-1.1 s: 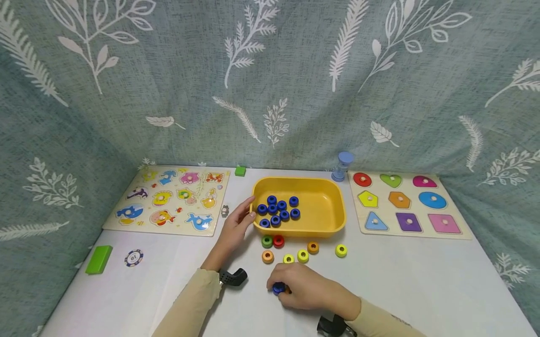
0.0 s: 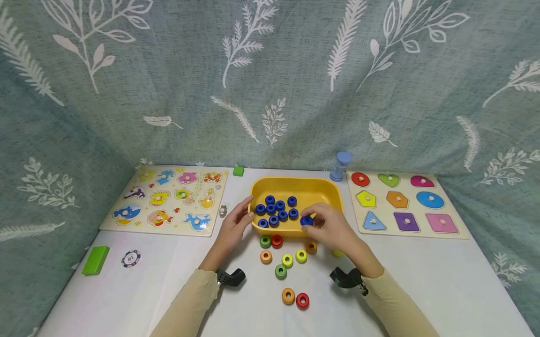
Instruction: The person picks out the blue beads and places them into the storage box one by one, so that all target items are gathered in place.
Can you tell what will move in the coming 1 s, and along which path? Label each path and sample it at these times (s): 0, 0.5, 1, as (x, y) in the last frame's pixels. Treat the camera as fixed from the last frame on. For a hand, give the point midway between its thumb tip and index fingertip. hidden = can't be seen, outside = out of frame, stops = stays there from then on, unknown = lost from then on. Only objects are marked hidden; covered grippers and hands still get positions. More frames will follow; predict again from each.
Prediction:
right hand: (295, 223) (293, 209) (293, 210)

